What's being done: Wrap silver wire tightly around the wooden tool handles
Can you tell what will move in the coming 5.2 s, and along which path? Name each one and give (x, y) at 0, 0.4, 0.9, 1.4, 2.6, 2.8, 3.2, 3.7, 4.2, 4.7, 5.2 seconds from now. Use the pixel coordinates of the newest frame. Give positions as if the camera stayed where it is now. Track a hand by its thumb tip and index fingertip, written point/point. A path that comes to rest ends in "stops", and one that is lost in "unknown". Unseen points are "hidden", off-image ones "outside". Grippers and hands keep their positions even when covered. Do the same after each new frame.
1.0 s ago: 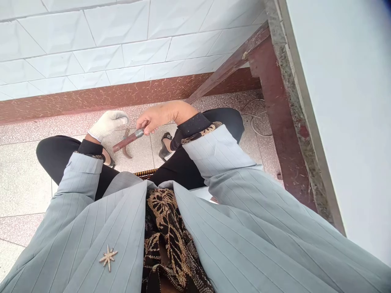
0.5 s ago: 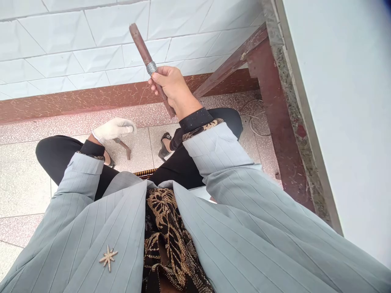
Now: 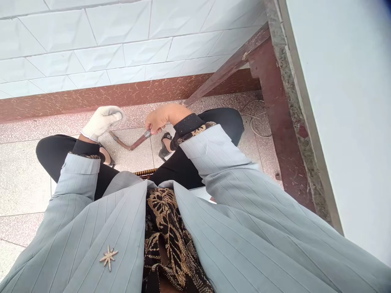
brown wooden tool handle: (144, 80) (137, 89) (144, 106) (138, 125) (135, 100) (136, 93) (145, 131) (139, 94) (144, 121) (139, 129) (142, 114)
silver wire coil: (119, 116) (121, 119) (129, 126) (122, 120) (127, 120) (133, 125) (131, 126) (128, 121) (130, 126) (124, 121) (134, 130)
left hand: (121, 118)/(123, 121) (124, 118)/(125, 121) (132, 130)/(132, 132) (126, 121)/(127, 123) (132, 123)/(132, 126) (136, 128)/(136, 131) (134, 129)/(135, 131) (131, 124)/(133, 127) (133, 129)/(133, 132) (127, 123)/(129, 125) (137, 132)/(135, 136)

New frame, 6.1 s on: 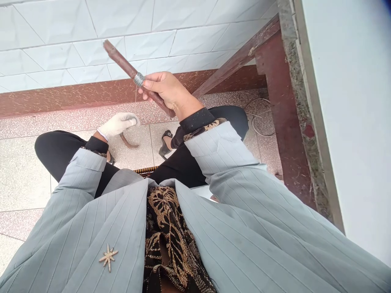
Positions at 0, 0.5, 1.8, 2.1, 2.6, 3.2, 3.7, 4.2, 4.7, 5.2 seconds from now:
brown wooden tool handle: (139, 79) (145, 126) (135, 100) (144, 138) (127, 89) (125, 107) (126, 89) (131, 122) (120, 65) (134, 117)
silver wire coil: (134, 120) (127, 118) (132, 128) (127, 132) (114, 116) (111, 98) (121, 116) (114, 112) (125, 125) (110, 104)
rusty claw hammer head: (126, 142) (131, 143) (132, 143) (130, 148) (123, 160) (112, 143) (118, 141) (115, 140) (120, 145) (115, 137)
left hand: (136, 123)/(138, 126) (129, 120)/(131, 122) (135, 130)/(137, 133) (130, 135)/(132, 137) (121, 120)/(124, 122) (115, 102)/(118, 106) (122, 119)/(125, 123) (115, 115)/(118, 119) (126, 125)/(129, 129) (111, 105)/(115, 108)
right hand: (139, 86)/(134, 91) (151, 126)/(151, 127) (137, 106)/(137, 106) (149, 136)/(148, 138) (129, 98)/(121, 94) (132, 110)/(126, 113) (131, 93)/(128, 95) (137, 121)/(139, 125) (119, 74)/(118, 78) (140, 116)/(142, 118)

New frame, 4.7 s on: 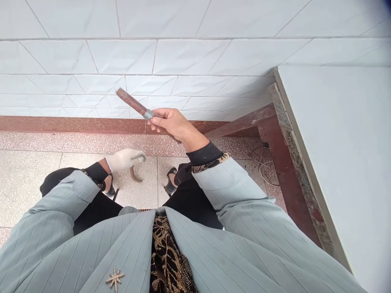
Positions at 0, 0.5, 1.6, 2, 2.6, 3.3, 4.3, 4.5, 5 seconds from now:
brown wooden tool handle: (148, 115) (151, 152) (147, 153) (148, 147) (151, 131) (147, 141) (146, 156) (154, 121) (154, 143)
silver wire coil: (141, 157) (132, 140) (134, 150) (132, 142) (138, 155) (136, 147) (137, 149) (135, 144) (138, 150)
left hand: (142, 158)/(143, 161) (133, 141)/(135, 142) (137, 150)/(136, 154) (135, 148)/(136, 151) (140, 158)/(140, 161) (137, 147)/(139, 151) (141, 152)/(141, 155) (138, 145)/(139, 150) (139, 152)/(138, 156)
right hand: (147, 121)/(144, 123) (156, 152)/(157, 154) (153, 153)/(153, 154) (153, 151)/(148, 149) (152, 137)/(152, 131) (149, 146)/(143, 145) (150, 160)/(150, 161) (150, 128)/(152, 131) (156, 147)/(158, 146)

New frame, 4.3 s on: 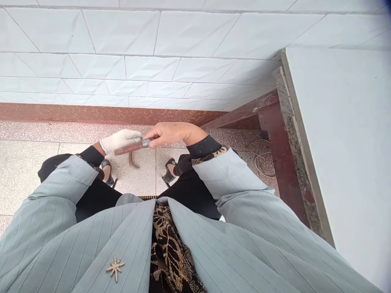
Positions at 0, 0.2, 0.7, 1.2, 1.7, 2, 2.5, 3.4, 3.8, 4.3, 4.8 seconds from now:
brown wooden tool handle: (145, 143) (155, 107) (154, 132) (149, 147) (152, 120) (153, 150) (149, 126) (149, 149) (156, 105) (151, 145) (148, 117)
silver wire coil: (137, 137) (135, 131) (137, 138) (134, 134) (139, 139) (138, 138) (136, 134) (135, 134) (141, 144) (131, 127) (139, 137)
rusty claw hammer head: (131, 160) (129, 157) (129, 159) (130, 158) (130, 160) (131, 157) (131, 157) (131, 157) (135, 157) (129, 151) (135, 153)
left hand: (140, 140)/(141, 143) (138, 133)/(139, 138) (139, 140)/(137, 145) (137, 136)/(134, 140) (142, 143)/(140, 148) (140, 142)/(137, 145) (140, 136)/(138, 141) (137, 137)/(135, 141) (144, 148)/(141, 152) (132, 130)/(134, 133) (142, 139)/(140, 144)
right hand: (150, 147)/(150, 148) (150, 114)/(153, 118) (156, 135)/(158, 134) (153, 149)/(153, 150) (153, 125)/(155, 128) (157, 151)/(161, 153) (147, 133)/(147, 134) (155, 151)/(153, 153) (149, 108)/(153, 115) (156, 146)/(158, 150) (147, 122)/(143, 123)

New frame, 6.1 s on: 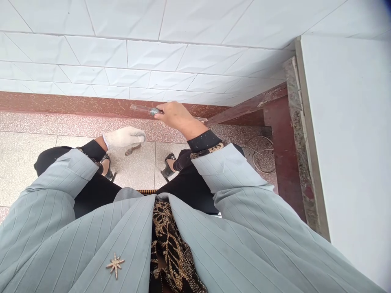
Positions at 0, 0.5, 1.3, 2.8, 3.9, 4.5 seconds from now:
brown wooden tool handle: (154, 112) (156, 123) (153, 141) (148, 124) (151, 120) (154, 143)
silver wire coil: (141, 137) (139, 133) (136, 127) (135, 130) (142, 135) (141, 141)
right hand: (155, 119)/(157, 120) (155, 130)/(149, 131) (159, 142)/(164, 144) (149, 129)/(147, 131) (150, 125)/(153, 129) (158, 146)/(164, 148)

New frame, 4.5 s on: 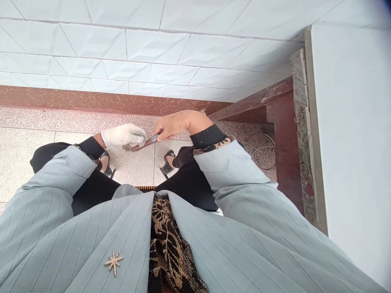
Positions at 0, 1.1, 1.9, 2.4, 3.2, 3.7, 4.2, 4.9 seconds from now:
brown wooden tool handle: (154, 139) (155, 125) (157, 105) (152, 142) (156, 118) (156, 115) (154, 115) (158, 105)
silver wire coil: (141, 138) (139, 130) (141, 130) (137, 123) (143, 134) (138, 126) (138, 123) (140, 128)
rusty claw hammer head: (131, 147) (124, 148) (133, 152) (130, 152) (133, 153) (139, 142) (134, 146) (135, 148)
left hand: (143, 143)/(140, 147) (142, 135)/(141, 138) (143, 134)/(143, 138) (139, 127)/(140, 129) (145, 137)/(144, 141) (140, 128)/(140, 132) (140, 128)/(139, 131) (145, 130)/(141, 136)
right hand: (158, 142)/(164, 144) (157, 128)/(162, 130) (155, 111)/(159, 113) (157, 145)/(161, 147) (156, 125)/(160, 126) (153, 121)/(156, 123) (155, 121)/(159, 123) (153, 111)/(160, 114)

